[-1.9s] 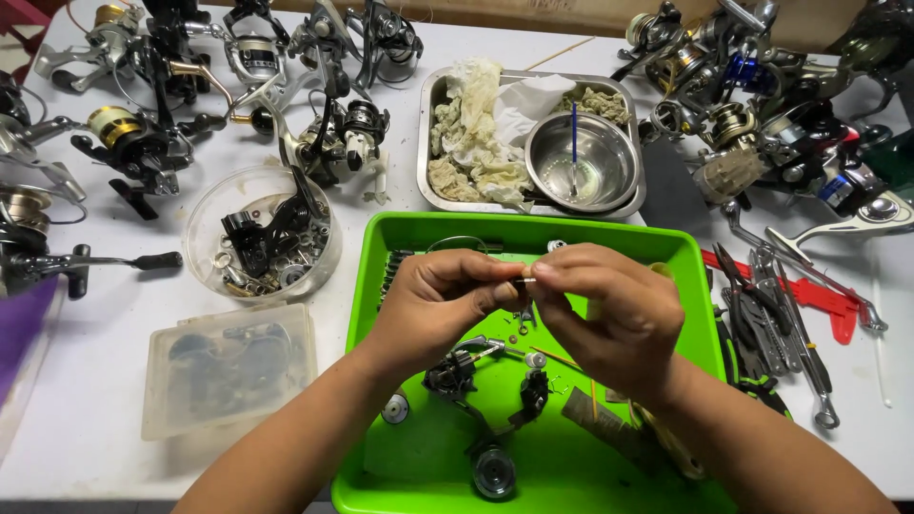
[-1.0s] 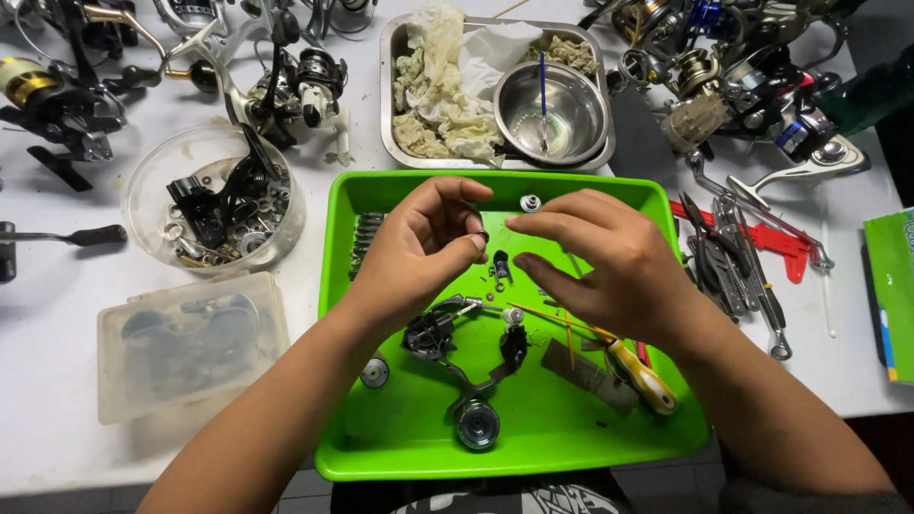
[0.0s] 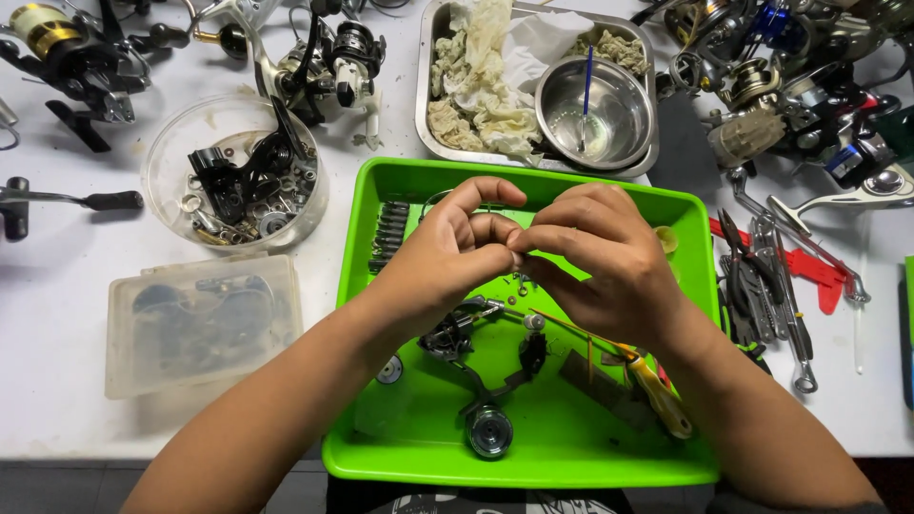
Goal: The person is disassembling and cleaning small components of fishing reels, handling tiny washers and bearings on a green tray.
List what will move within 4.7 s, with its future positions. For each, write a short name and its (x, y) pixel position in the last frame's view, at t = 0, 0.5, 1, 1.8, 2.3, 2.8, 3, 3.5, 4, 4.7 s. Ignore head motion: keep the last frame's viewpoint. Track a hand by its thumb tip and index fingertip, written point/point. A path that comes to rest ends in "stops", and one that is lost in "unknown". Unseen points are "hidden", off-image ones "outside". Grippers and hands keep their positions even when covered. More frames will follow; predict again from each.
small metal ball bearing: hidden (540, 231) (531, 242) (537, 237) (541, 248) stops
left hand: (514, 261)/(525, 196) (530, 227)/(535, 224) (533, 249)/(536, 240) (530, 242)/(533, 237) (518, 223)/(529, 220) (524, 247)/(529, 211) stops
right hand: (519, 250)/(513, 246) (535, 234)/(543, 219) (528, 234)/(534, 231) (535, 238)/(543, 222) (538, 253)/(547, 236) (532, 255)/(543, 238) (532, 254)/(543, 237) (532, 255)/(541, 240) (532, 253)/(553, 228) (536, 253)/(548, 237)

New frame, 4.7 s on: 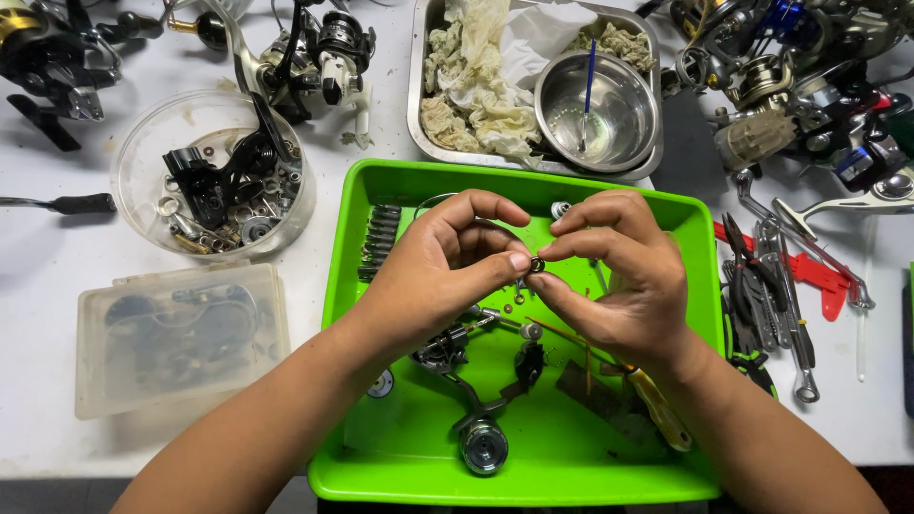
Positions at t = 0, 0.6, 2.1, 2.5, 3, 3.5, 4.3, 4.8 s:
small metal ball bearing: (537, 266) (537, 265) (623, 154) (601, 139) (580, 124) (563, 112) stops
left hand: (524, 266)/(527, 219) (526, 267)/(528, 220) (517, 252)/(528, 236) (507, 247)/(515, 239) (504, 244)/(512, 235) (502, 244)/(511, 233) (489, 219)/(493, 176) (485, 220)/(485, 156)
right hand: (532, 268)/(545, 253) (531, 272)/(543, 256) (624, 160)/(628, 151) (611, 89)/(605, 90) (587, 87)/(579, 75) (619, 65)/(617, 51) (610, 74)/(590, 66) (657, 187)/(655, 164)

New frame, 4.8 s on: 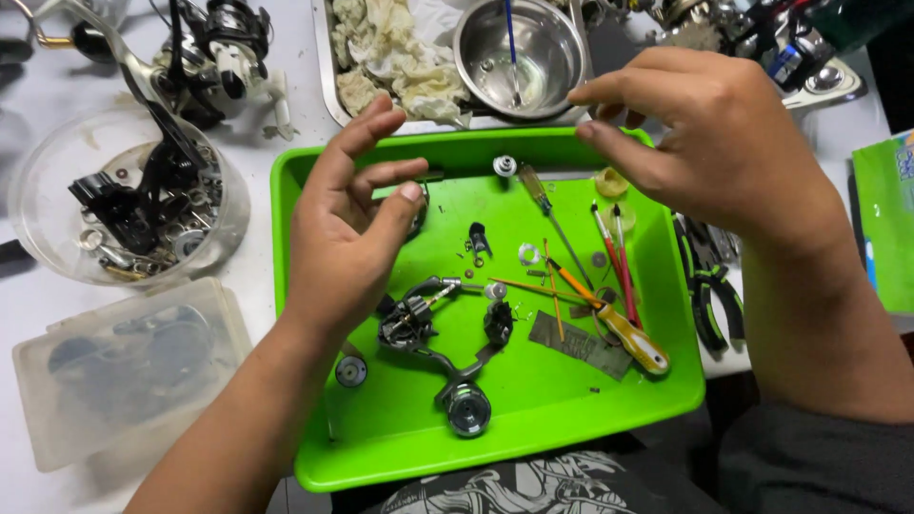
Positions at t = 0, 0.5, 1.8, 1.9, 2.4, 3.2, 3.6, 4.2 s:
small metal ball bearing: (487, 64) (487, 64) (487, 64) (487, 64) hidden hidden outside (519, 13)
left hand: (414, 190)/(398, 124) (440, 217)/(441, 158) (440, 230)/(455, 197) (454, 238)/(470, 194) (444, 33)/(464, 38) (474, 40)/(481, 43) outside (521, 9)/(525, 16)
right hand: (580, 123)/(574, 100) (632, 268)/(629, 252) (579, 362)/(578, 354) (592, 330)/(590, 317) (646, 98)/(649, 80) (651, 73)/(655, 46) outside (524, 5)/outside

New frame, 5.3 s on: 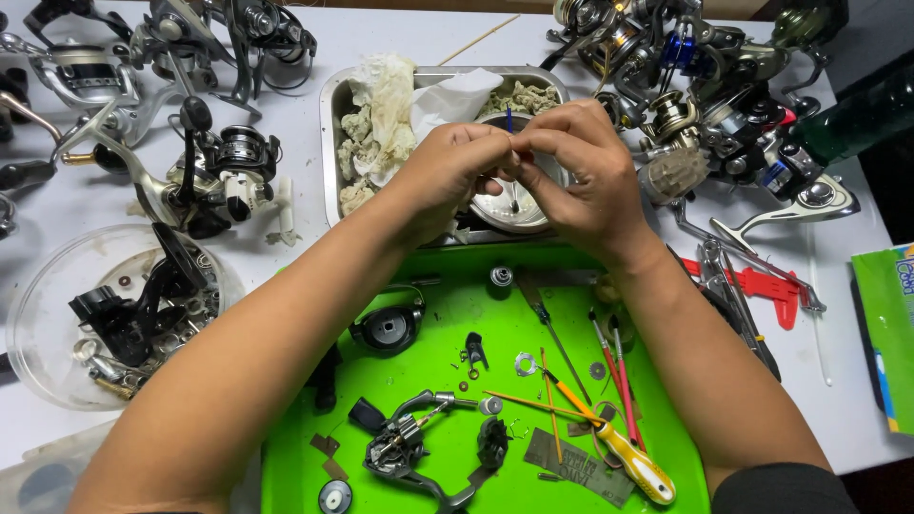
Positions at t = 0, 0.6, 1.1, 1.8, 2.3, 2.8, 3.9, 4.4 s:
small metal ball bearing: (514, 154) (524, 145) (533, 138) (533, 141) (527, 140) (525, 140) (522, 143) (542, 137)
left hand: (521, 152)/(524, 159) (529, 146)/(538, 148) (521, 139)/(528, 126) (518, 138)/(526, 130) (518, 139)/(521, 149) (516, 133)/(519, 148) (511, 144)/(521, 147) (509, 127)/(526, 134)
right hand: (511, 151)/(509, 144) (522, 145)/(532, 129) (533, 138)/(536, 135) (535, 140)/(538, 144) (531, 141)/(534, 144) (525, 148)/(523, 125) (517, 146)/(519, 130) (536, 148)/(541, 132)

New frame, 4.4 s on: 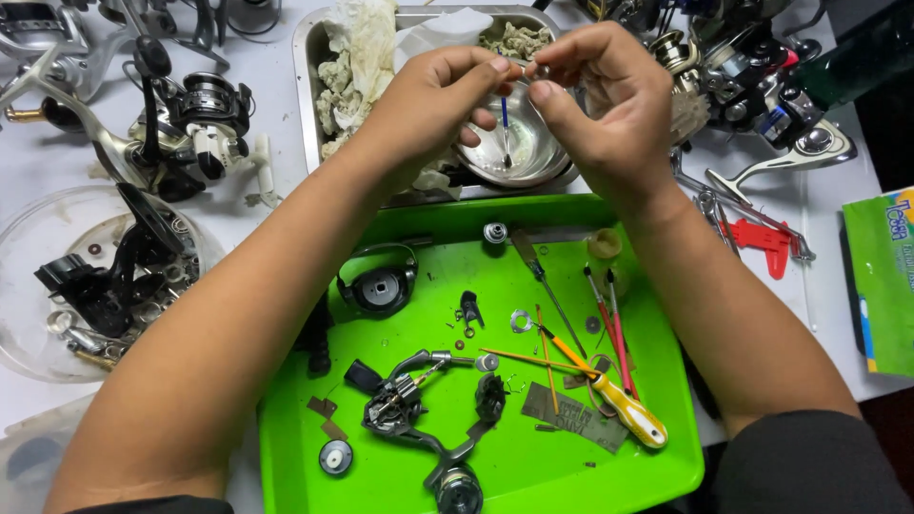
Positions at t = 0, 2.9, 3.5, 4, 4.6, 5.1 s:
small metal ball bearing: (540, 71) hidden (492, 279) (491, 267) (521, 76) (511, 96)
right hand: (533, 86)/(539, 67) (497, 288)/(503, 274) (526, 279)/(525, 254) (496, 262)/(506, 254) (519, 75)/(532, 74) (512, 89)/(520, 87)

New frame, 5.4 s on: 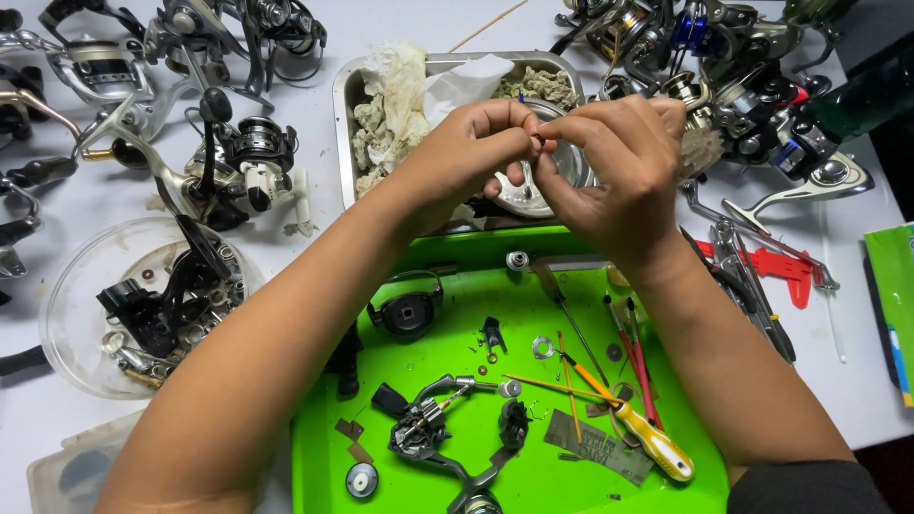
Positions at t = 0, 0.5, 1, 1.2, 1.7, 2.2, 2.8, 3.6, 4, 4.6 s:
small metal ball bearing: (538, 140) (545, 134) (552, 129) (547, 122) hidden hidden hidden hidden hidden (518, 323)
thin yellow wooden stick: (553, 385) (553, 385) (553, 385) (553, 385) (553, 385) (556, 384) (647, 138) (598, 169) (638, 179) (561, 196)
left hand: (538, 143)/(544, 143) (541, 140)/(543, 156) (547, 130)/(549, 131) (544, 122)/(543, 128) (532, 134)/(524, 123) (515, 138)/(510, 146) (514, 125)/(519, 103) (541, 162)/(548, 154) (528, 322)/(546, 335) (536, 162)/(541, 159)
right hand: (538, 135)/(546, 133) (531, 141)/(537, 135) (543, 133)/(554, 121) (549, 131)/(552, 111) (596, 215)/(597, 191) (578, 395)/(586, 391) (645, 168)/(647, 136) (607, 212)/(601, 173) (637, 250)/(645, 197) (583, 256)/(575, 216)

